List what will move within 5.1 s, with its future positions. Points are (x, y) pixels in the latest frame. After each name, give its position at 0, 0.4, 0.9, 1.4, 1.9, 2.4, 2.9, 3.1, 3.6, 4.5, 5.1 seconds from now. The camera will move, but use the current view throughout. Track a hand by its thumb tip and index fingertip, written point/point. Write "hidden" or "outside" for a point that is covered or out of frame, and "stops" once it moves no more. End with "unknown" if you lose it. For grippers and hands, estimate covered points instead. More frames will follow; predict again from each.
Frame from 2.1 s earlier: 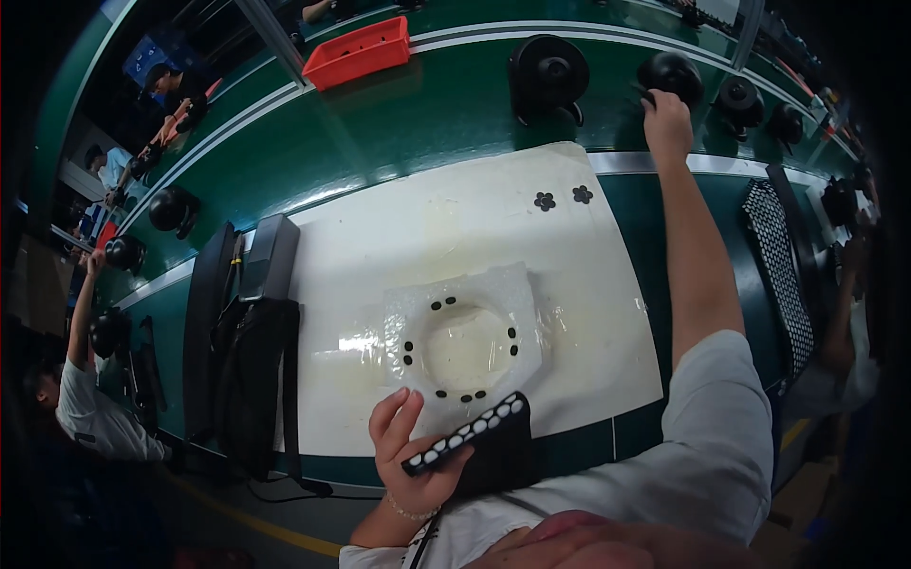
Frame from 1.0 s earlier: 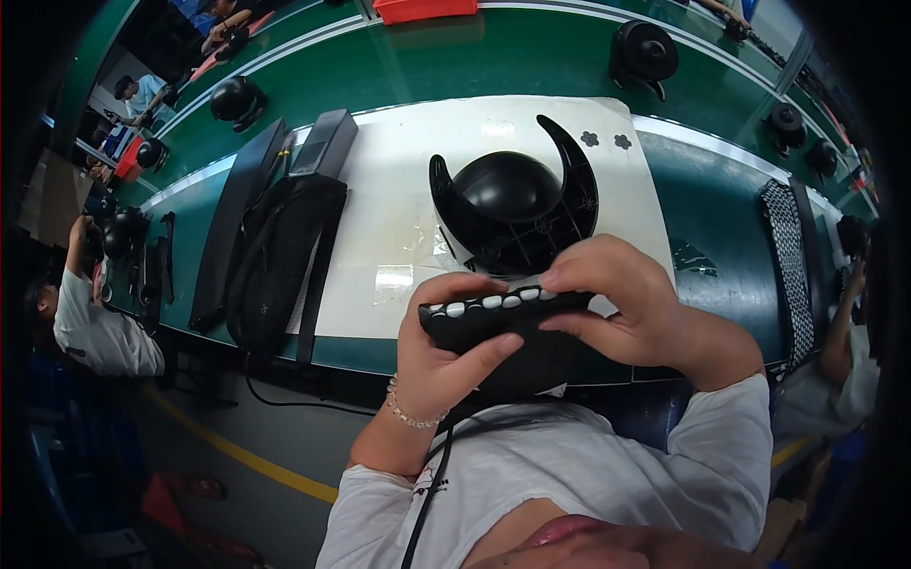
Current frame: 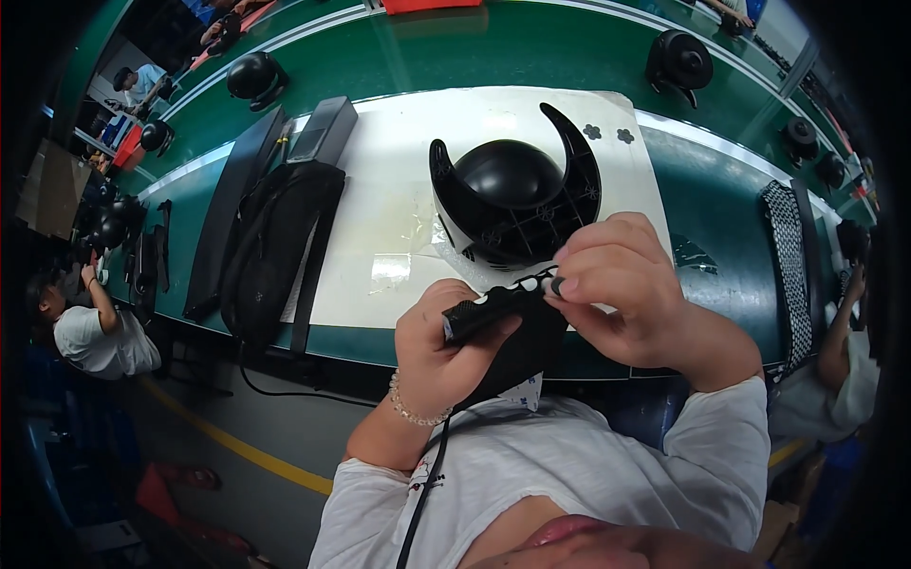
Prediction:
black sheet of adhesive pads: (510, 324) (513, 328) (526, 310) (525, 322) (532, 314) (537, 314) (537, 313) (539, 311) (537, 312) (527, 315) (521, 327)
left hand: (507, 322)/(490, 315) (523, 323)/(508, 316) (514, 304)/(500, 287) (528, 303)/(516, 283) (529, 299)/(521, 280) (530, 297)/(522, 277) (529, 297)/(519, 280) (528, 299)/(515, 283) stops
right hand: (564, 300)/(557, 289) (550, 330)/(554, 318) (575, 203)/(596, 99) (572, 268)/(531, 236) (575, 253)/(591, 146) (573, 253)/(584, 151) (591, 265)/(597, 228) (613, 217)/(615, 195) (606, 218)/(608, 199) (558, 318)/(557, 314) (542, 316)/(552, 309)

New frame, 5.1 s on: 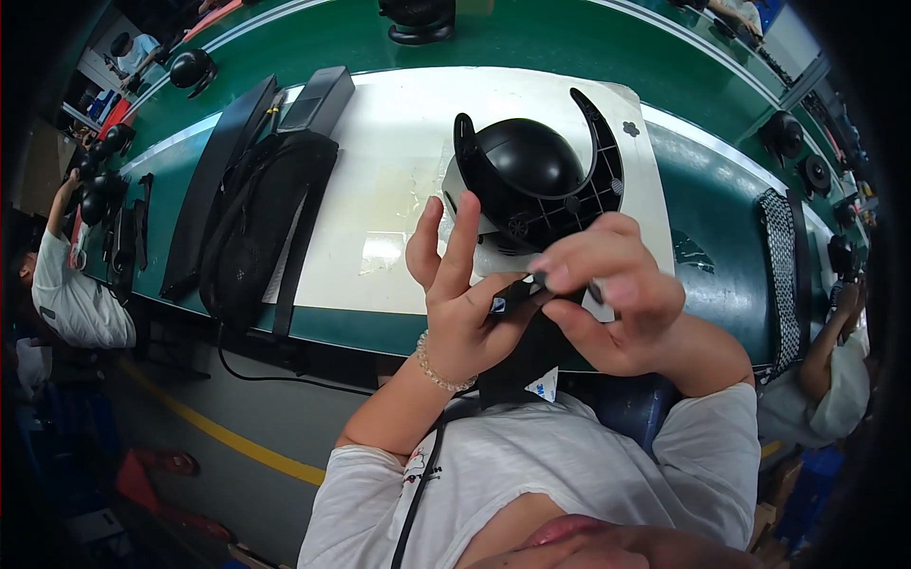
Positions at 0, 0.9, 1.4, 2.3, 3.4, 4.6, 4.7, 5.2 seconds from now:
black sheet of adhesive pads: (530, 316) (531, 309) (534, 307) (534, 310) hidden (550, 320) (552, 320) (539, 310)
black round housing with crescent base: (531, 178) (510, 182) (489, 179) (424, 187) (613, 44) outside outside outside
black round housing with crescent base: (417, 17) (417, 17) (417, 17) (417, 17) (417, 17) (417, 17) outside outside
right hand: (555, 306)/(577, 299) (541, 231)/(546, 162) (566, 235)/(587, 142) (541, 163)/(510, 95) (603, 137)/(601, 118) (558, 58)/(554, 51) (576, 55)/(582, 52) (661, 40)/(653, 47)

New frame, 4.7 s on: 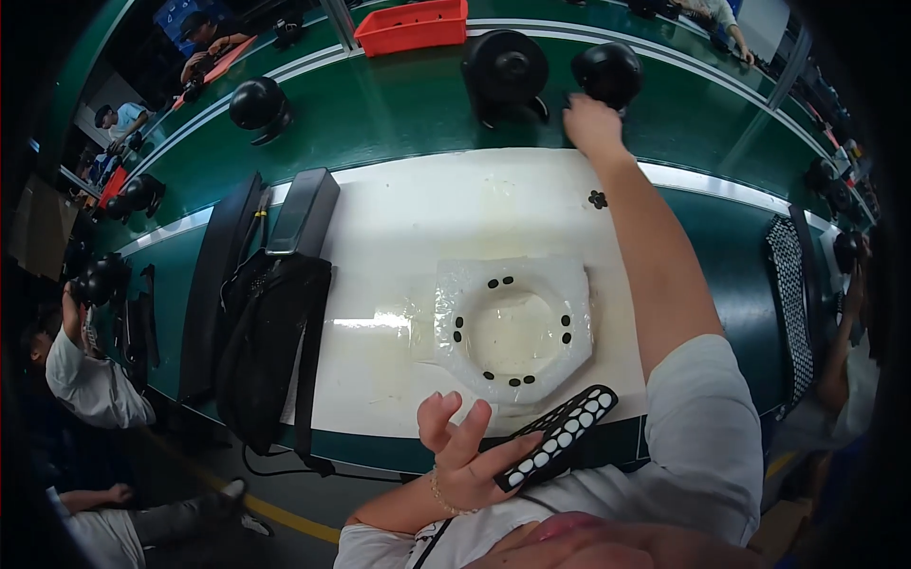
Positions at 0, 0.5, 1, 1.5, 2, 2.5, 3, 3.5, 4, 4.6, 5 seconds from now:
black sheet of adhesive pads: (558, 438) (546, 430) (541, 433) (547, 438) (539, 438) (534, 442) (541, 445) (544, 449) (547, 446) (551, 448) (546, 440)
black round housing with crescent base: (606, 75) (703, 397) (535, 437) (527, 323) stops
left hand: (537, 452)/(536, 433) (531, 426)/(519, 416) (534, 430)/(509, 426) (539, 430)/(521, 420) (526, 422)/(508, 422) (531, 436)/(503, 425) (534, 435)/(517, 427) (535, 435)/(521, 432) (536, 434)/(521, 427) (531, 434)/(527, 432) (531, 430)/(520, 429)
right hand: (566, 111)/(572, 105) (663, 105)/(653, 110) (609, 282)/(589, 252) (578, 417)/(590, 388) (601, 415)/(607, 412) (592, 425)/(593, 404) (600, 425)/(594, 407) (604, 422)/(598, 404) (600, 429)/(597, 405) (615, 392)/(599, 392) (652, 383)/(638, 356)

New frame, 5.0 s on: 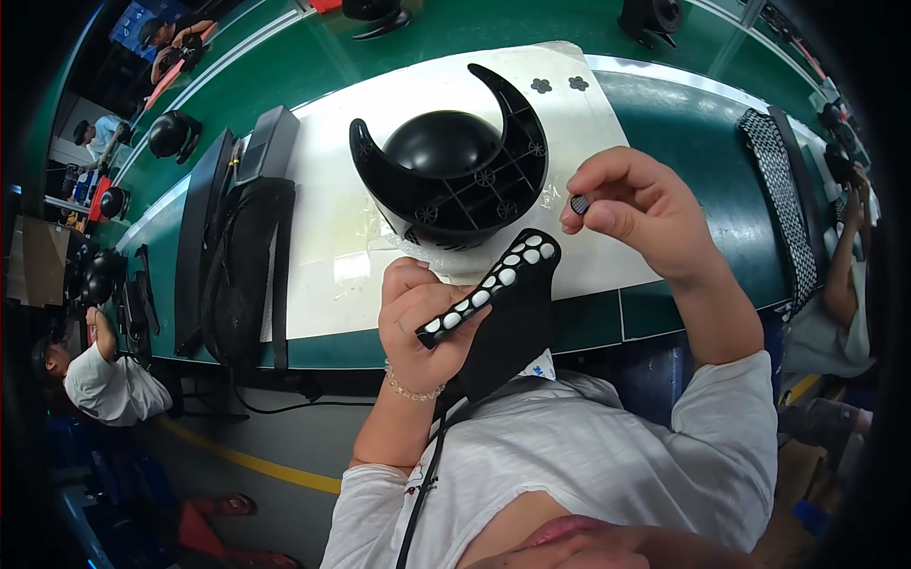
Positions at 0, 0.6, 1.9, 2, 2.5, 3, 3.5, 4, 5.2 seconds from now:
black sheet of adhesive pads: (504, 310) (501, 306) (499, 305) (506, 302) (503, 294) (498, 301) (503, 295) (503, 293) (508, 286)
left hand: (488, 302)/(470, 295) (489, 300)/(467, 292) (494, 302)/(475, 291) (490, 298)/(469, 288) (494, 277)/(480, 261) (491, 281)/(480, 266) (490, 276)/(477, 263) (490, 276)/(477, 264) (497, 278)/(470, 266)
right hand: (594, 211)/(572, 185) (556, 255)/(550, 232) (527, 306)/(508, 312) (533, 182)/(533, 93) (513, 185)/(474, 110) (515, 246)/(479, 233) (535, 224)/(528, 130) (569, 226)/(541, 186) (563, 220)/(560, 150)

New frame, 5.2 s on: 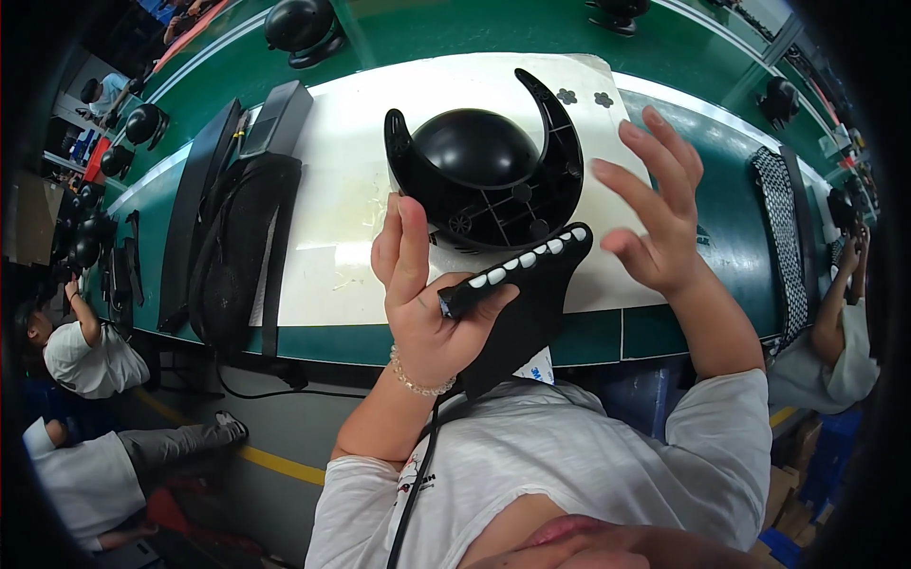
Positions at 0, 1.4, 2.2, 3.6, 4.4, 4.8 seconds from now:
black sheet of adhesive pads: (521, 296) (495, 318) (508, 309) (525, 297) stops
black round housing with crescent base: (484, 174) (483, 172) (446, 178) (466, 177) (490, 180) (490, 179)
left hand: (510, 286)/(484, 270) (504, 284)/(480, 270) (520, 288)/(484, 281) (524, 292)/(492, 284) (519, 295)/(483, 290) (519, 297)/(485, 289)
right hand: (589, 237)/(595, 168) (520, 309)/(552, 306) (497, 225)/(469, 89) (514, 135)/(489, 67) (562, 94)/(547, 90) (569, 118)/(555, 82)

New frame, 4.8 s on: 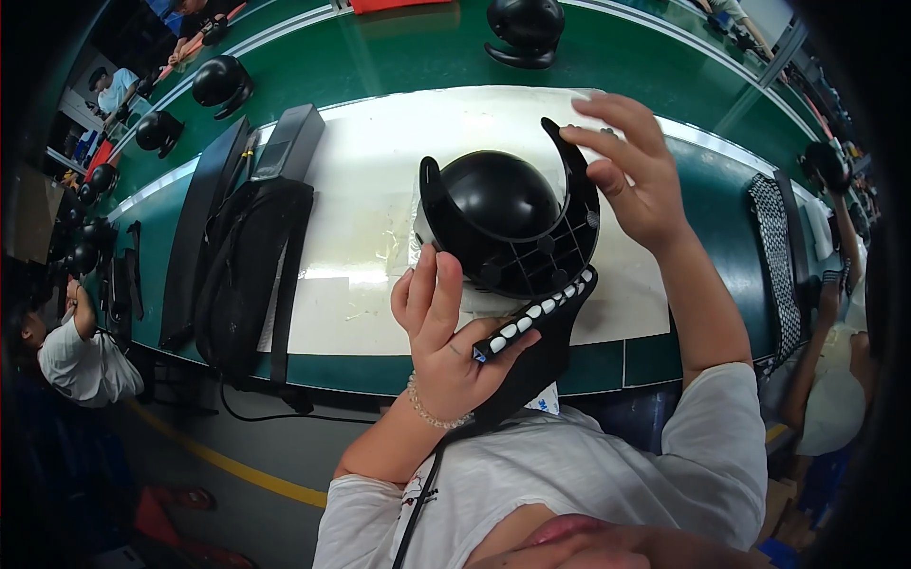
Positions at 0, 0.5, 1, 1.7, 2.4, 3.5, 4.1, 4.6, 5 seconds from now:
black sheet of adhesive pads: (535, 336) (539, 346) (547, 351) (533, 346) (521, 343) (524, 350) stops
black round housing with crescent base: (505, 219) (492, 130) (456, 32) (492, 25) stops
black round housing with crescent base: (524, 26) (524, 26) (524, 26) (579, 97) (495, 228) stops
left hand: (529, 331)/(497, 324) (528, 359)/(511, 336) (520, 365)/(521, 348) (525, 351)/(513, 327) (513, 342)/(495, 325) (520, 348)/(491, 343) stops
right hand: (582, 163)/(569, 125) (554, 55)/(523, 60) (493, 72)/(506, 59) (630, 48)/(620, 71) (580, 333)/(610, 272) (583, 339)/(587, 304) (570, 334)/(574, 317) (570, 342)/(574, 313) (576, 334)/(587, 333)

